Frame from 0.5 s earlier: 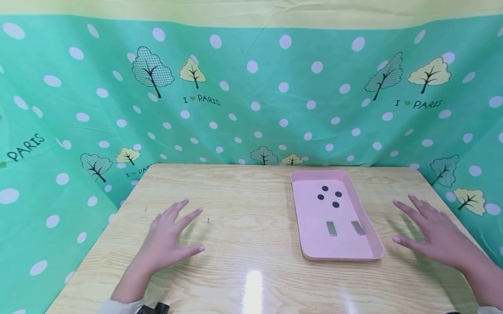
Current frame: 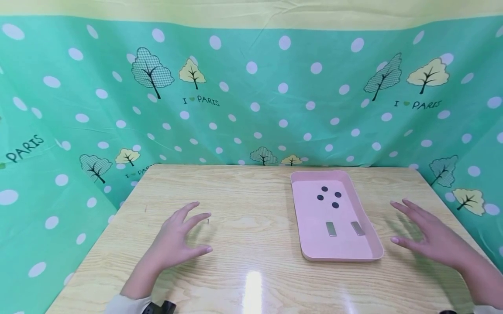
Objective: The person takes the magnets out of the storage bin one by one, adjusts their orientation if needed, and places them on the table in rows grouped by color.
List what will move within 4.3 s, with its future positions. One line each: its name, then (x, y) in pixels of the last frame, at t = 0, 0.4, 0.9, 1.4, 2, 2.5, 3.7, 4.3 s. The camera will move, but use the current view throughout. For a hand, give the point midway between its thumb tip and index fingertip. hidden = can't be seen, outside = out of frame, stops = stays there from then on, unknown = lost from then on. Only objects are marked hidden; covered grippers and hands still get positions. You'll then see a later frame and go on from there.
left hand: (206, 233) (216, 233) (226, 232) (238, 235) (257, 238) (266, 239) (285, 240) (297, 237)
right hand: (392, 222) (392, 222) (388, 222) (385, 219) (380, 216) (373, 221) (368, 224) (368, 225)

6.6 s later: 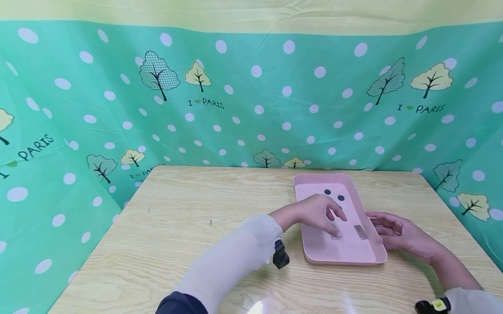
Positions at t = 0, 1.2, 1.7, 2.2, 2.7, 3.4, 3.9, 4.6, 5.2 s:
silver rectangular magnet: (335, 235) (335, 235) (335, 232) (333, 234) (332, 231) (331, 227) (330, 226) (316, 223) (299, 214)
left hand: (342, 230) (343, 231) (335, 235) (331, 236) (330, 233) (329, 230) (327, 229) (312, 225) (295, 217)

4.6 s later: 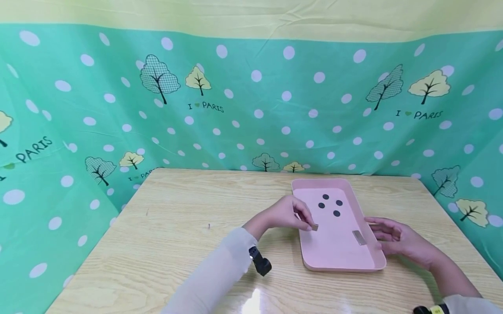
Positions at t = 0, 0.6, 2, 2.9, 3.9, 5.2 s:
silver rectangular magnet: (314, 227) (298, 218) (279, 207) stops
left hand: (310, 229) (293, 221) (276, 208) (277, 206) (280, 199) (312, 206)

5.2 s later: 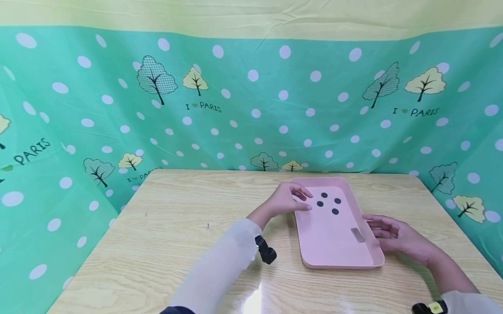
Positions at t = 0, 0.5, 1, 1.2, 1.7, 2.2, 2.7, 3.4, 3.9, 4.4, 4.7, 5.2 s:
left hand: (310, 204) (325, 214) (333, 218) (335, 219) (345, 225) (351, 225) (357, 227) (353, 235) (353, 237) (353, 241) stops

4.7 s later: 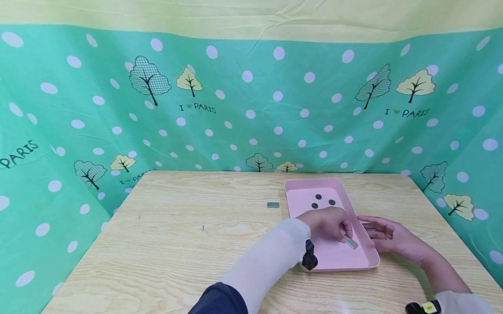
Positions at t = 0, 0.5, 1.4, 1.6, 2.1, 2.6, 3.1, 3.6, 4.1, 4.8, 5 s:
silver rectangular magnet: (351, 242) (350, 243) (349, 240) (348, 236) (339, 231) (330, 228) (324, 226) (314, 224) (298, 218) (274, 216) (266, 215)
left hand: (346, 242) (345, 242) (345, 237) (342, 233) (334, 229) (323, 227) (317, 224) (307, 222) (290, 218) (266, 217) (259, 217)

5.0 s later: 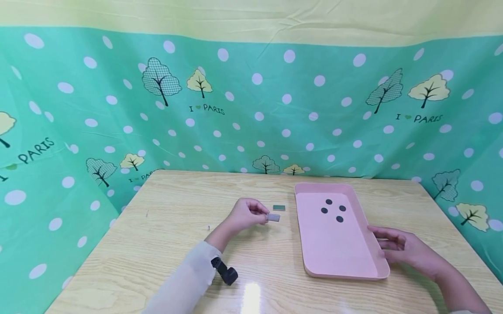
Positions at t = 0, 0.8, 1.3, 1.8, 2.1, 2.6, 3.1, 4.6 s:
silver rectangular magnet: (273, 217) (254, 210) (248, 207) (246, 205) (246, 206) (246, 206) (246, 206) hidden
left hand: (265, 219) (247, 210) (242, 207) (239, 207) (239, 207) (239, 208) (238, 207) (270, 199)

